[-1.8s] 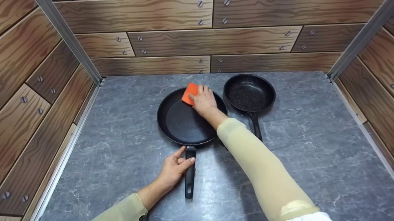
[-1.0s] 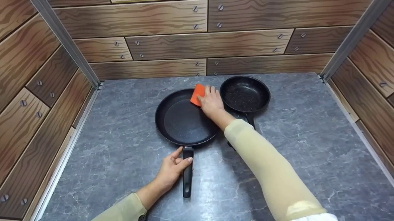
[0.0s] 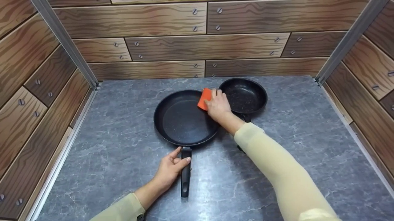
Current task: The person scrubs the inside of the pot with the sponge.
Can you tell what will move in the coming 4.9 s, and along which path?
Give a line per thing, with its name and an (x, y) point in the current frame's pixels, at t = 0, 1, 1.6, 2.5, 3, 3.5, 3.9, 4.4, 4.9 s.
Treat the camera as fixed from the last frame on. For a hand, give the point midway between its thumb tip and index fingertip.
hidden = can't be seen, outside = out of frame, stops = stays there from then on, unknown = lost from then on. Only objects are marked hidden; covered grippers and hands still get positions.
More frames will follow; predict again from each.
orange sponge: (206, 99) (209, 101) (213, 106) (215, 116) (214, 122) (211, 128) (207, 132) (199, 136) (194, 137)
right hand: (212, 107) (215, 112) (219, 118) (221, 125) (220, 129) (217, 134) (214, 137) (206, 141) (200, 142)

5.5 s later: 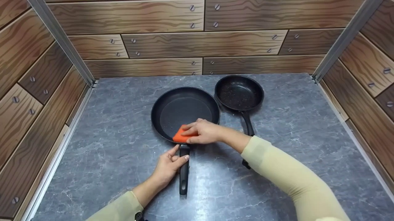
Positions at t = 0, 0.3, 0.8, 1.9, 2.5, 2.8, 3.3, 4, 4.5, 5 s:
orange sponge: (183, 134) (179, 133) (175, 130) (171, 123) (169, 114) (175, 108) (185, 105) (193, 106) (195, 106) (197, 108)
right hand: (191, 140) (187, 140) (182, 138) (178, 134) (175, 123) (180, 116) (189, 113) (197, 115) (200, 115) (202, 118)

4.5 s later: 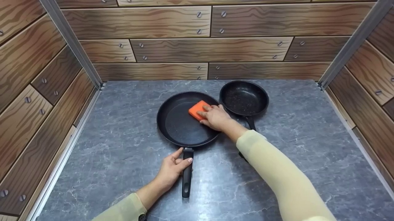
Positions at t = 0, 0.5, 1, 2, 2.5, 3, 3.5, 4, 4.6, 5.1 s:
orange sponge: (200, 110) (202, 112) (202, 114) (204, 118) (203, 120) (202, 124) (194, 130) (185, 129) (182, 123) (187, 119)
right hand: (204, 120) (207, 122) (208, 123) (211, 128) (211, 129) (209, 134) (201, 139) (193, 138) (189, 132) (193, 128)

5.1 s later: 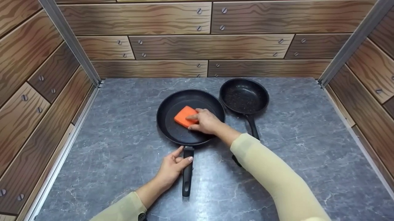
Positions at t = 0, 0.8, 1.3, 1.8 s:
orange sponge: (187, 117) (203, 111) (236, 105) (266, 111)
right hand: (193, 126) (211, 119) (242, 116) (271, 121)

